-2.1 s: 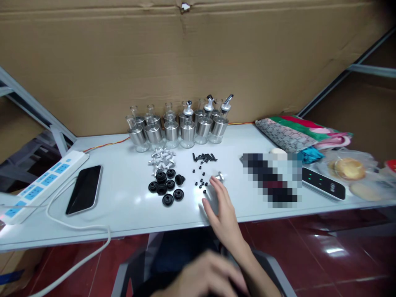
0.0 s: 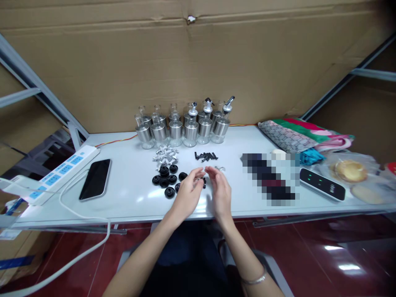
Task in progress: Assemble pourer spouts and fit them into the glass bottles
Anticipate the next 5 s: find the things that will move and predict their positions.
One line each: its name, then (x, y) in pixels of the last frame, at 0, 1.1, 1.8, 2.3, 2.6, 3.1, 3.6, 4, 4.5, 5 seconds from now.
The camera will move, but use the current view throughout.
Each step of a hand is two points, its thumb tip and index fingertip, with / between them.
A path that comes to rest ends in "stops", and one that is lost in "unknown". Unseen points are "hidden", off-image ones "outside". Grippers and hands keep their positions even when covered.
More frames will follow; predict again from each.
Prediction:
silver pourer spout body: (220, 169) (224, 172) (201, 165) (182, 159) (182, 158) (186, 162) (183, 160) (181, 159) (182, 158) (182, 162)
small black spout tip: hidden hidden hidden hidden hidden hidden hidden (195, 174) (191, 161) (189, 155)
left hand: (199, 177)/(202, 169) (180, 178)/(180, 180) (191, 162)/(192, 154) (188, 170)/(181, 159) (190, 169)/(182, 160) (193, 176)/(180, 171) (189, 172)/(177, 169) (188, 171)/(176, 167) (187, 170)/(178, 166) (183, 168)/(177, 169)
right hand: (218, 173)/(209, 168) (224, 175)/(226, 169) (188, 155)/(194, 159) (187, 156)/(182, 154) (186, 156)/(186, 161) (187, 157)/(188, 163) (194, 180)/(194, 176) (197, 171)/(193, 172) (192, 163)/(190, 163) (188, 157)/(188, 154)

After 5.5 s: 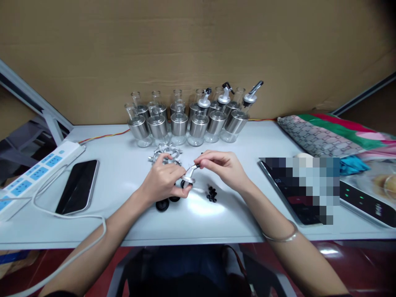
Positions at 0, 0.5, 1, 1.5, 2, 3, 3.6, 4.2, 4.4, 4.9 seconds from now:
silver pourer spout body: (189, 175) (191, 178) (205, 156) (202, 160) (206, 155) (199, 155) (196, 158) (195, 159) (190, 161) (191, 163)
black ribbed stopper: (185, 185) (185, 185) (187, 184) (189, 170) (193, 174) (189, 161) (190, 163) (189, 164) (187, 166) (190, 168)
small black spout tip: (197, 165) (199, 168) (214, 147) (211, 151) (218, 148) (211, 150) (208, 154) (206, 157) hidden hidden
left hand: (188, 180)/(181, 181) (191, 182)/(185, 182) (188, 185)/(186, 180) (187, 172)/(184, 170) (187, 175)/(195, 171) (185, 167)/(183, 162) (186, 167)/(194, 152) (185, 165)/(192, 153) (186, 167)/(194, 156) (191, 172)/(187, 158)
right hand: (199, 164)/(194, 162) (200, 167)/(190, 169) (211, 144)/(204, 149) (211, 147)/(203, 153) (217, 144)/(207, 148) (212, 149)/(204, 151) (207, 154)/(200, 154) (204, 159)/(196, 156) (195, 161)/(192, 157) (191, 171)/(191, 162)

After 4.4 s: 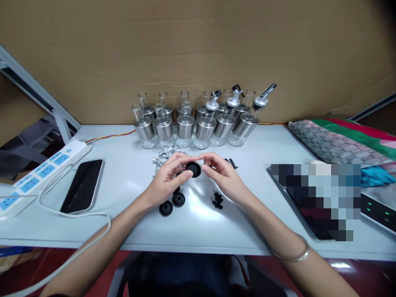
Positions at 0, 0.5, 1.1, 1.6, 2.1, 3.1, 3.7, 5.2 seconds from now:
silver pourer spout body: (196, 165) (197, 167) (193, 168) (194, 174) (194, 174) (189, 166) (187, 171) (192, 175)
black ribbed stopper: (193, 170) (196, 172) (192, 173) (193, 179) (193, 178) hidden hidden hidden
small black spout tip: hidden hidden hidden hidden hidden (191, 156) (193, 163) (199, 167)
black spout lever: hidden hidden hidden hidden hidden (219, 161) (214, 154) (199, 174)
left hand: (192, 171)/(200, 160) (196, 177)/(192, 162) (193, 180)/(190, 171) (192, 189)/(187, 179) (191, 185)/(191, 176) (185, 175)/(192, 173) (183, 180)/(192, 171) (201, 184)/(198, 165)
right hand: (201, 165)/(198, 161) (197, 176)/(197, 166) (197, 178)/(191, 166) (195, 185)/(197, 177) (195, 182)/(196, 174) (211, 162)/(211, 162) (218, 153)/(216, 157) (201, 170)/(200, 165)

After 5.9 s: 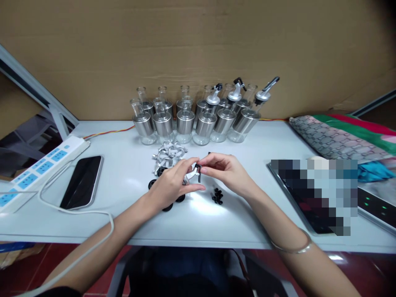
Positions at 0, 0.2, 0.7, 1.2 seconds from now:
left hand: (205, 189)/(202, 161) (205, 190)/(201, 162) (206, 189)/(207, 164) (198, 183)/(200, 172)
right hand: (198, 171)/(199, 167) (199, 172)/(199, 167) (197, 175)/(196, 170) (198, 180)/(194, 174)

